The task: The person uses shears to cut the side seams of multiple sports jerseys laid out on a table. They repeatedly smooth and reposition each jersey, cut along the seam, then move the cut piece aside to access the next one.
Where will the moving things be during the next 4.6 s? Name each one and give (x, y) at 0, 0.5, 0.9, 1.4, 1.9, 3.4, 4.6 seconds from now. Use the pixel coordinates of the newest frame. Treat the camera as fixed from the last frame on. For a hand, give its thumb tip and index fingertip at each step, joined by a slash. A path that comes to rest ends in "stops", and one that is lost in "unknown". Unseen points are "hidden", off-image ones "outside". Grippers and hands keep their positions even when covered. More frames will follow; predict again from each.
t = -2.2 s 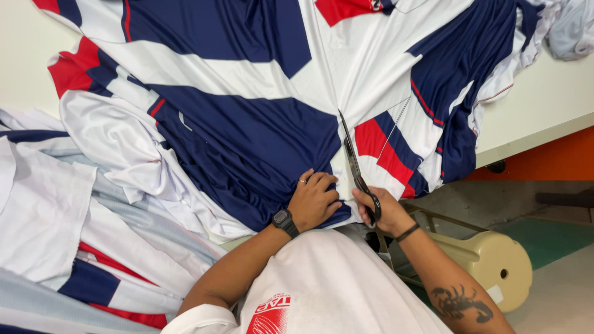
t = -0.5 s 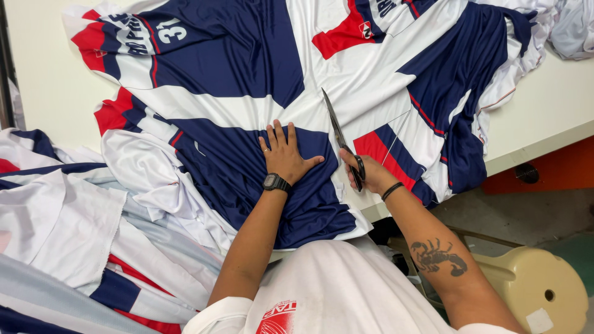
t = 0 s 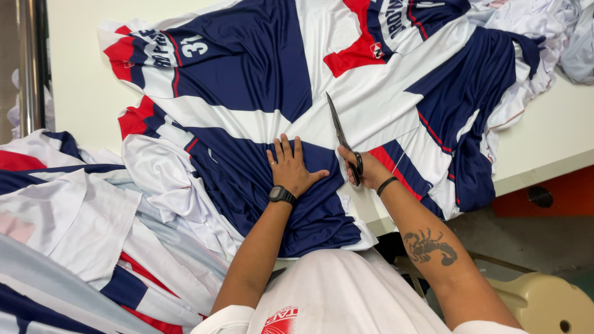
black-handled shears: (344, 144) (337, 123) (370, 158) (498, 173) (398, 224) (350, 152) (330, 111)
navy and white jersey panel numbered 31: (237, 122) (237, 122) (241, 123) (270, 153) (253, 154) stops
navy, white and red jersey sheet with 19 and TITAN print: (432, 102) (432, 102) (428, 103) (443, 117) stops
left hand: (330, 174)/(295, 136) (329, 173)/(294, 135) (296, 149)/(275, 124) (339, 233)/(324, 206) (313, 173)/(284, 143) (315, 136)/(280, 109) (306, 124)/(267, 100)
right hand: (337, 144)/(345, 165) (330, 121)/(338, 146) (372, 190)/(392, 185) (485, 207)/(516, 213) (409, 245)/(412, 257) (354, 159)/(355, 181) (317, 108)/(329, 129)

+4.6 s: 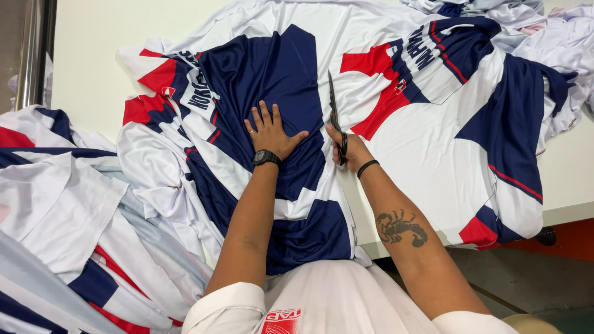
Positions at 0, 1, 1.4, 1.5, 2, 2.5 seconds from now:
black-handled shears: (336, 122) (332, 87) (330, 65) (330, 57) (327, 40) (320, 12)
left hand: (310, 132)/(272, 101) (310, 137)/(273, 107) (308, 138)/(272, 110) (308, 138)/(272, 110) (307, 141)/(273, 114) (308, 143)/(273, 116)
right hand: (322, 118)/(332, 141) (325, 75)/(327, 110) (315, 51)/(324, 78) (322, 46)/(326, 80) (321, 29)/(322, 64) outside/(319, 30)

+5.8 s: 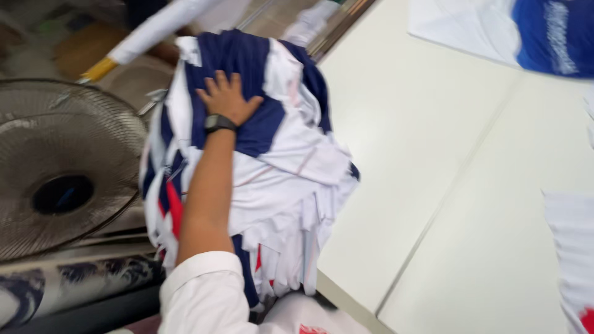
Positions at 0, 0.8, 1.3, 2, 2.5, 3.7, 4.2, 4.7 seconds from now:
black-handled shears: hidden (437, 267) outside outside outside outside outside outside
navy and white jersey panel numbered 31: (260, 130) (276, 157) stops
navy, white and red jersey sheet with 19 and TITAN print: (575, 260) outside (494, 307) (471, 273) (472, 266) (544, 191) (562, 214) (497, 256)
left hand: (266, 95)/(233, 63) (381, 268)/(383, 270) unknown

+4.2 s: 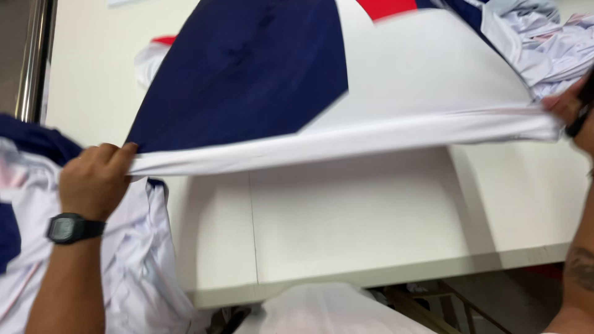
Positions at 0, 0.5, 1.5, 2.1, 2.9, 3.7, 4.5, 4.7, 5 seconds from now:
black-handled shears: (583, 107) (486, 210) (381, 261) (378, 228) (366, 196) (358, 167) (346, 116) (344, 119) (344, 96)
navy, white and red jersey sheet with 19 and TITAN print: (316, 79) (319, 145) (308, 147) (311, 152) (292, 146) (264, 125) stops
left hand: (131, 154)/(132, 146) (264, 239)/(260, 208) (354, 224)/(351, 221) (349, 232)/(346, 229) (350, 229)/(345, 226) (337, 167)/(307, 129) (333, 172)/(304, 133) stops
right hand: (522, 102)/(548, 95) (460, 246)/(467, 239) (379, 288)/(385, 302) (381, 249)/(375, 266) (362, 207)/(369, 226) (351, 172)/(360, 192) (339, 113)/(344, 144) (328, 114)/(340, 138) (334, 89)/(339, 119)

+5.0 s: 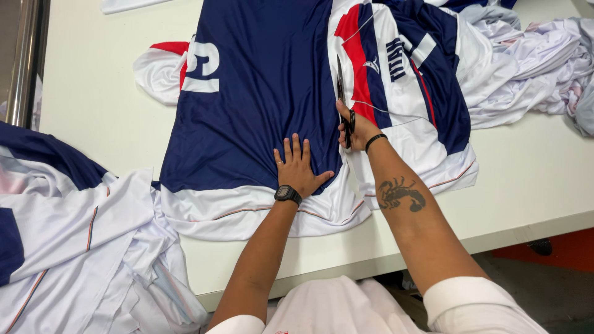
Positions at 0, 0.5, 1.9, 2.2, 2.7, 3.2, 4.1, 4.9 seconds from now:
black-handled shears: (343, 102) (339, 85) (374, 251) (375, 250) (349, 196) (351, 215) (339, 193) (334, 188)
left hand: (333, 173)/(304, 139) (332, 172)/(303, 138) (301, 193)/(273, 160) (304, 195)/(276, 162) (306, 197)/(277, 163) (306, 198)/(276, 163) stops
right hand: (334, 95)/(338, 123) (326, 78)/(334, 104) (381, 274)/(373, 285) (382, 273)/(378, 286) (352, 213)/(352, 231) (351, 234)/(352, 251) (339, 204)/(333, 224) (328, 199)/(331, 219)

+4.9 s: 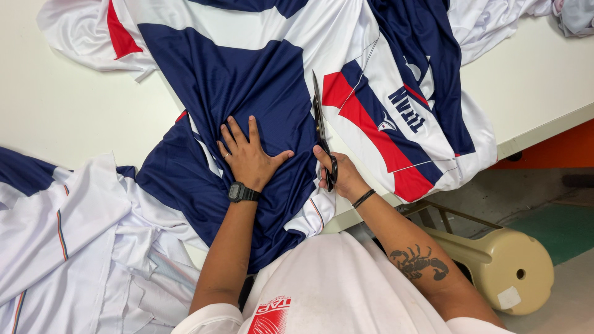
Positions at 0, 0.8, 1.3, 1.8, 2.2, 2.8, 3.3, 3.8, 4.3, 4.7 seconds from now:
black-handled shears: (321, 135) (336, 140) (446, 157) (360, 26) (368, 100) outside (387, 64) (369, 202) (345, 166) (340, 155)
navy, white and red jersey sheet with 19 and TITAN print: (304, 107) (304, 107) (299, 105) (296, 114) (298, 174) (281, 109) (290, 107) (296, 124) (300, 122) (293, 116)
left hand: (293, 155)/(249, 117) (292, 153)/(250, 115) (255, 189)/(227, 163) (254, 39)/(251, 4) (219, 172)/(207, 168) (214, 89)/(154, 45) (276, 155)/(263, 135) (311, 204)/(309, 201) stops
right hand: (317, 147)/(323, 168) (337, 154)/(344, 171) (445, 185)/(459, 175) (369, 68)/(382, 49) (383, 116)/(388, 107) (363, 32)/(375, 14) (376, 102)/(382, 97) (382, 224)/(377, 232) (355, 181)/(354, 196) (349, 169)/(351, 184)

